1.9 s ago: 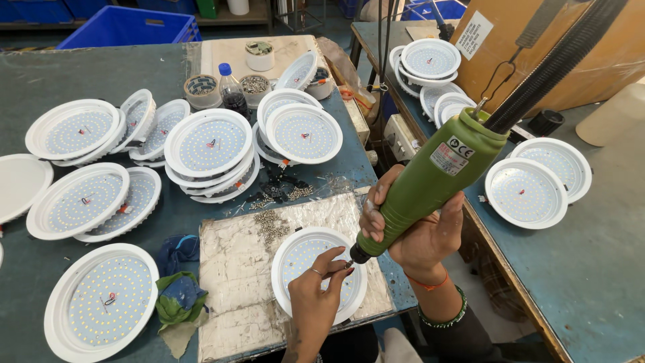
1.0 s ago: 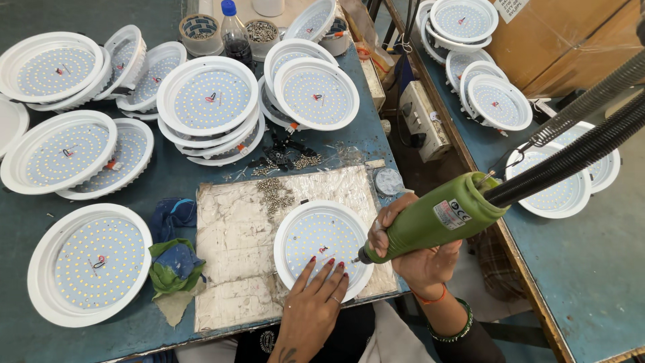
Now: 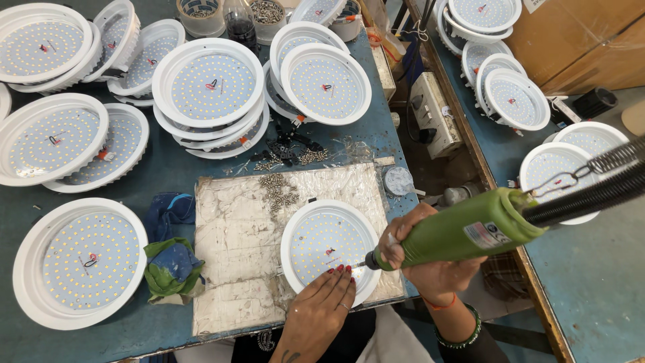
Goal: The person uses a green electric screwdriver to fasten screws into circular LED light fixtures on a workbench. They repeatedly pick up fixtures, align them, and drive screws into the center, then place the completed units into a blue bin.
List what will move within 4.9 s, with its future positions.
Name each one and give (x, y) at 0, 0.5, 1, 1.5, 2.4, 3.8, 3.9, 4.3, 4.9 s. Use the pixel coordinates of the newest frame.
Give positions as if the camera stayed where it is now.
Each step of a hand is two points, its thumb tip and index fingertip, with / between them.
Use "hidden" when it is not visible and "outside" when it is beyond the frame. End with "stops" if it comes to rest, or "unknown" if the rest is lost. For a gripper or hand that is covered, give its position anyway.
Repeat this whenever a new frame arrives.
green electric screwdriver: (456, 231) (457, 235) (450, 228) (453, 237) (454, 234) (440, 228) (437, 230) (428, 196) (405, 184)
right hand: (490, 256)/(407, 236) (491, 259)/(409, 240) (483, 256)/(400, 240) (493, 258)/(410, 238) (499, 263)/(408, 239) (470, 254)/(394, 238) (476, 250)/(397, 234) (464, 220)/(385, 202) (439, 202)/(369, 189)

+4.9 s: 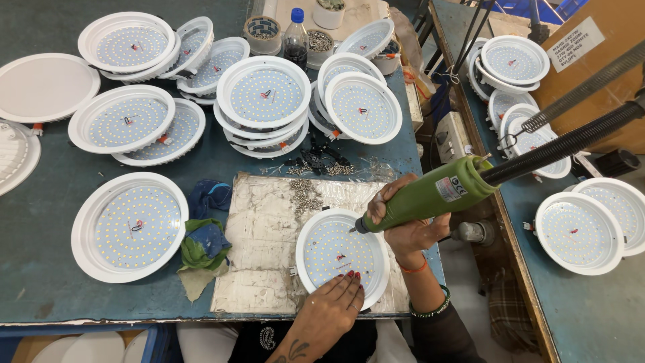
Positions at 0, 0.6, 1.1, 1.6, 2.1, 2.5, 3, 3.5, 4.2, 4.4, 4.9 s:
green electric screwdriver: (427, 196) (425, 187) (397, 222) (385, 209) (369, 214) (379, 222) (477, 252) (448, 292) (430, 272) (426, 272) (407, 285)
left hand: (351, 307)/(357, 287) (351, 312)/(356, 289) (357, 326)/(360, 299) (305, 234)/(302, 208) (292, 224)/(298, 204) (297, 234)/(297, 210) (307, 235)/(298, 209) (312, 241)/(305, 213) (309, 235)/(310, 212) (309, 238)/(311, 214) (306, 239)/(305, 215)
right hand: (457, 214)/(393, 197) (455, 212)/(394, 194) (434, 227)/(362, 206) (430, 218)/(360, 204) (415, 238)/(349, 212) (405, 249)/(340, 213) (469, 251)/(391, 236) (475, 305)/(395, 269) (473, 297)/(397, 261) (464, 305)/(391, 264) (448, 304)/(379, 268)

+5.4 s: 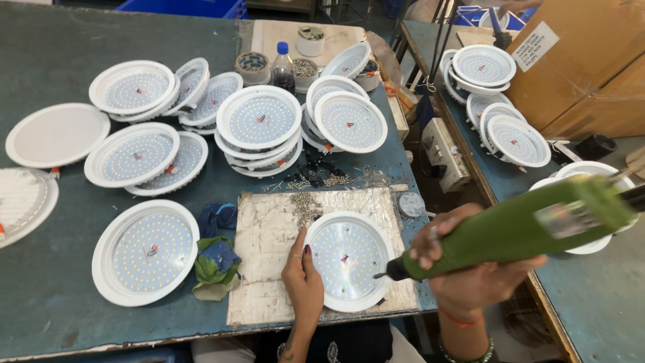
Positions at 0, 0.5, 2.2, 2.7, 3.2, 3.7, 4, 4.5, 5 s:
green electric screwdriver: (512, 228) (605, 108) stops
round white LED light fixture: (347, 261) (349, 271) (637, 316) stops
round white LED light fixture: (570, 217) (570, 217) (577, 197) (515, 259) (334, 261) (337, 255) (327, 266) (332, 264) (331, 262)
right hand: (541, 259)/(444, 234) (437, 254)/(432, 242) (586, 223)/(576, 223) (550, 274)/(538, 273) (371, 257)/(368, 262) (376, 260)/(376, 248) (370, 276)/(369, 254) (369, 264)/(368, 251) (369, 263)/(369, 248)

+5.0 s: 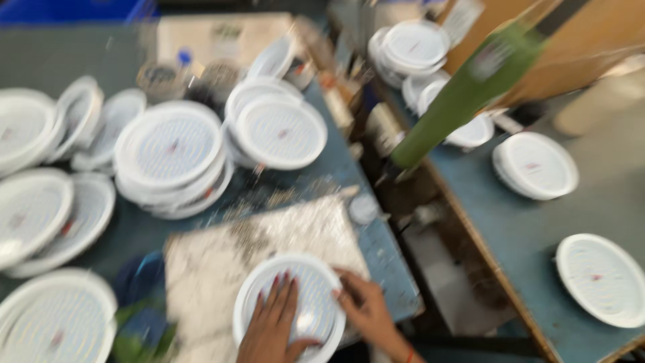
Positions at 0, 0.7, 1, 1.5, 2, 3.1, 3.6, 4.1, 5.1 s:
left hand: (314, 342)/(290, 284) (323, 343)/(309, 289) (322, 347)/(311, 292) (311, 355)/(308, 302) (254, 291)/(246, 275) (246, 313)/(241, 290) (246, 315)/(243, 290) (244, 314)/(242, 291) (241, 310)/(241, 290)
right hand: (334, 294)/(331, 275) (340, 287)/(336, 267) (341, 288)/(337, 267) (340, 290)/(338, 271) (336, 287)/(337, 263) (307, 349)/(276, 323) (303, 349)/(276, 319) (298, 349)/(273, 316) (316, 345)/(264, 336)

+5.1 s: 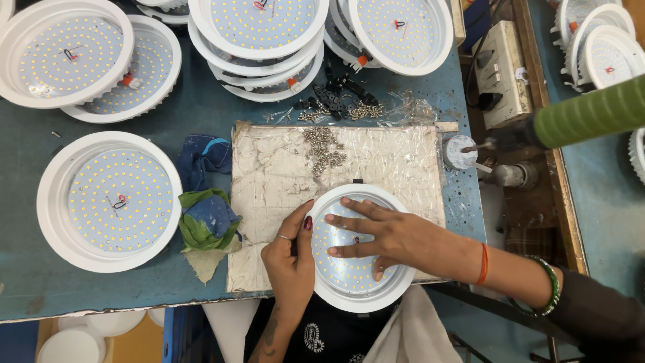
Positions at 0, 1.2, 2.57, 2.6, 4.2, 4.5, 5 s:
round white LED light fixture: (359, 248) (359, 249) (360, 252) (360, 251) (344, 223) (347, 212) (362, 225)
left hand: (307, 223)/(309, 202) (308, 223)/(309, 203) (314, 229)/(307, 197) (313, 229)/(307, 197) (269, 184)/(264, 169) (252, 158)/(243, 143) (358, 223)/(354, 195)
right hand: (377, 277)/(328, 255) (359, 286)/(329, 238) (352, 292)/(331, 239) (352, 293)/(332, 240) (369, 233)/(357, 212) (396, 216)/(400, 196) (408, 213)/(417, 194)

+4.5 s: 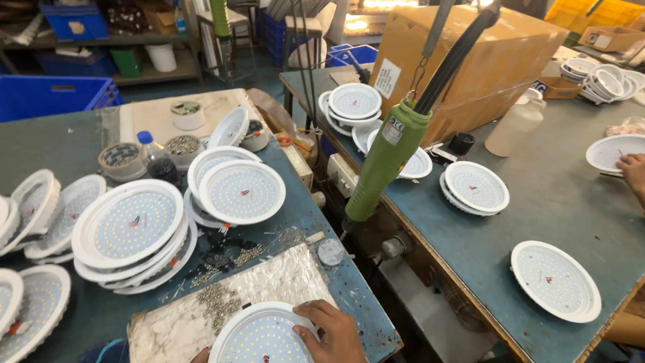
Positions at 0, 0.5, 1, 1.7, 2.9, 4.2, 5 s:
round white LED light fixture: (266, 348) (272, 354) outside outside outside (263, 346) (265, 350)
left hand: (165, 340)/(154, 330) (269, 355)/(259, 329) outside/(261, 330) outside/(271, 337) outside/(270, 341) outside/(275, 317) outside/(274, 321)
right hand: (298, 330)/(296, 310) (306, 321)/(306, 301) (297, 325)/(297, 297) (300, 317)/(297, 297) (290, 314)/(286, 301) (290, 301)/(286, 286) (290, 300)/(286, 285)

